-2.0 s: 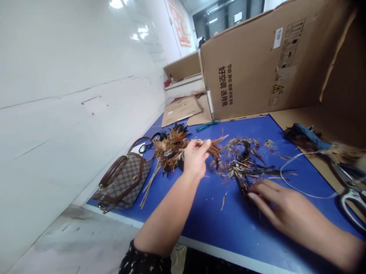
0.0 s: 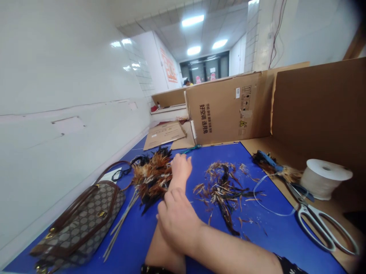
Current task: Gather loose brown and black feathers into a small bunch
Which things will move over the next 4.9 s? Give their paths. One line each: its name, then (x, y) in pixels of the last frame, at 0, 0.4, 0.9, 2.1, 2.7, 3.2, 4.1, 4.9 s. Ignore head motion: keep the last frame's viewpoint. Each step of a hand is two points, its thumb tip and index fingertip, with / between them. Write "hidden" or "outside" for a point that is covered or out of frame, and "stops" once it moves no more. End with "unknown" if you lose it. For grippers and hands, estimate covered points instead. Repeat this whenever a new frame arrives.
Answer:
small bunch of dark feathers: hidden hidden hidden hidden hidden hidden (210, 198) (205, 208)
left hand: (189, 157)/(186, 157) (186, 154)/(184, 155) (182, 150)/(181, 151) (183, 147)/(183, 148) (170, 142)/(172, 144) (193, 152)/(194, 151) (215, 187)/(216, 184) (202, 179)/(202, 186)
right hand: (155, 228)/(162, 219) (153, 232)/(159, 220) (158, 223)/(160, 212) (175, 240)/(175, 237) (254, 196)/(251, 191) (245, 202)/(242, 198) (229, 187)/(226, 186) (226, 194)/(226, 196)

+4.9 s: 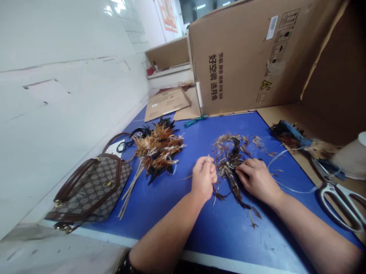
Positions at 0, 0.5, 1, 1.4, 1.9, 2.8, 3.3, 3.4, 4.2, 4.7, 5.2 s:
small bunch of dark feathers: (214, 185) (225, 194) (221, 196) (219, 203) (214, 190) (217, 178) (210, 180) (205, 181) (214, 196) (214, 192) (222, 194)
clump of loose brown and black feathers: (232, 169) (236, 161) (235, 160) (235, 160) (232, 168) (228, 161) (230, 167) (232, 168) (231, 162) stops
left hand: (212, 155)/(211, 161) (228, 166)/(232, 167) (226, 165)/(229, 168) (235, 171)/(233, 178) (211, 157)/(214, 160) (217, 160)/(218, 162) (204, 153)/(206, 156) (198, 151)/(201, 154) (222, 162)/(223, 164) (215, 157)/(216, 158) (217, 159)/(219, 167)
right hand: (238, 170)/(236, 171) (234, 174)/(232, 176) (236, 175)/(231, 170) (236, 175)/(228, 167) (230, 152)/(228, 154) (224, 176)/(223, 180) (234, 171)/(229, 169) (235, 170)/(234, 171) (236, 167)/(236, 169) (235, 167)/(235, 169) (237, 164)/(236, 165)

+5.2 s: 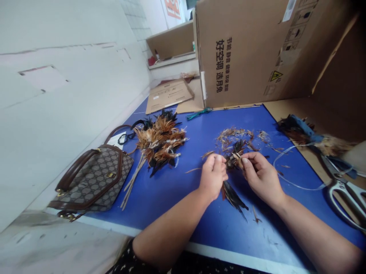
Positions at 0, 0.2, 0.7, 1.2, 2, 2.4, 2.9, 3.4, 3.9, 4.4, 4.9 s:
small bunch of dark feathers: (227, 189) (228, 191) (219, 182) (227, 187) (223, 182) (227, 193) (218, 180) (233, 197) (235, 199) (233, 206) (229, 208)
left hand: (222, 152)/(223, 162) (232, 156)/(233, 161) (211, 147)/(214, 151) (223, 152)/(225, 161) (214, 148)/(218, 159) (237, 160)/(236, 165) (217, 150)/(211, 148) unknown
right hand: (243, 159)/(241, 159) (238, 163)/(236, 164) (244, 157)/(243, 158) (240, 161)/(239, 155) (246, 155)/(244, 152) (238, 161)/(236, 156) (251, 154)/(249, 146) (240, 165)/(240, 144) (241, 168)/(230, 156) (242, 172)/(230, 159) (236, 171)/(229, 166)

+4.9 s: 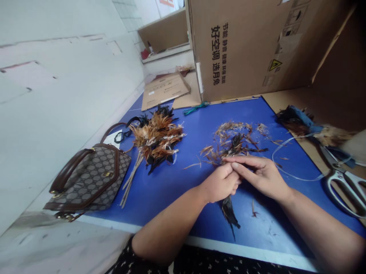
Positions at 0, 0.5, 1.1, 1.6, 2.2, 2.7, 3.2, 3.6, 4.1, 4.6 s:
small bunch of dark feathers: (228, 202) (230, 199) (228, 195) (222, 196) (216, 198) (218, 195) (221, 194) (223, 201) (224, 204) (221, 190)
left hand: (247, 167)/(240, 176) (241, 160)/(238, 170) (238, 160)/(237, 169) (238, 159)/(235, 168) (238, 161)/(237, 170) (232, 155)/(230, 164) (229, 153)/(229, 163) (244, 164)/(241, 175) (246, 166)/(241, 176) (224, 148)/(223, 159)
right hand: (234, 166)/(227, 160) (241, 159)/(232, 151) (242, 158)/(234, 147) (237, 162)/(230, 147) (241, 154)/(241, 160) (341, 179)/(353, 182) outside (274, 181)/(266, 170) (248, 173)/(236, 162) (241, 146)/(234, 143)

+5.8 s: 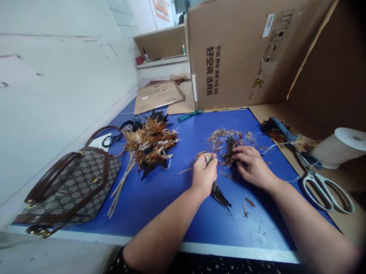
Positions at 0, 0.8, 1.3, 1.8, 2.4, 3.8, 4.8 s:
small bunch of dark feathers: (216, 189) (216, 187) (216, 186) (218, 189) (228, 191) (225, 191) (220, 183)
clump of loose brown and black feathers: (233, 152) (242, 156) (234, 162) (239, 162) (248, 159) (248, 161) (238, 165)
right hand: (238, 161)/(231, 160) (244, 152)/(242, 149) (236, 158)/(234, 155) (232, 164)/(230, 161) (228, 164)/(227, 165) (238, 153)/(236, 153) (234, 160)/(230, 158)

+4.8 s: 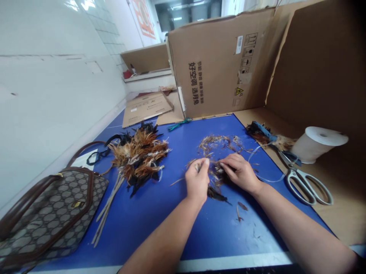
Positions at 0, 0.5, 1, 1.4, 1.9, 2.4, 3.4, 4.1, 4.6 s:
small bunch of dark feathers: (210, 190) (211, 195) (211, 191) (213, 189) (214, 197) (215, 196) (205, 188) (215, 196) (218, 197)
clump of loose brown and black feathers: (226, 170) (231, 172) (228, 168) (230, 167) (230, 168) (225, 172) (234, 164) (244, 165) (244, 165)
left hand: (208, 158)/(206, 161) (211, 162)/(208, 168) (202, 160)/(206, 170) (204, 160)/(207, 168) (218, 163)/(215, 163) (218, 160)/(217, 160) (205, 158)/(203, 160) (218, 164)/(216, 164) (218, 165)/(220, 163)
right hand: (223, 165)/(218, 164) (221, 171)/(218, 169) (229, 164)/(223, 157) (231, 165)/(229, 166) (230, 161)/(229, 163) (225, 166)/(224, 169) (235, 158)/(232, 155) (222, 166)/(223, 171) (219, 170)/(219, 176)

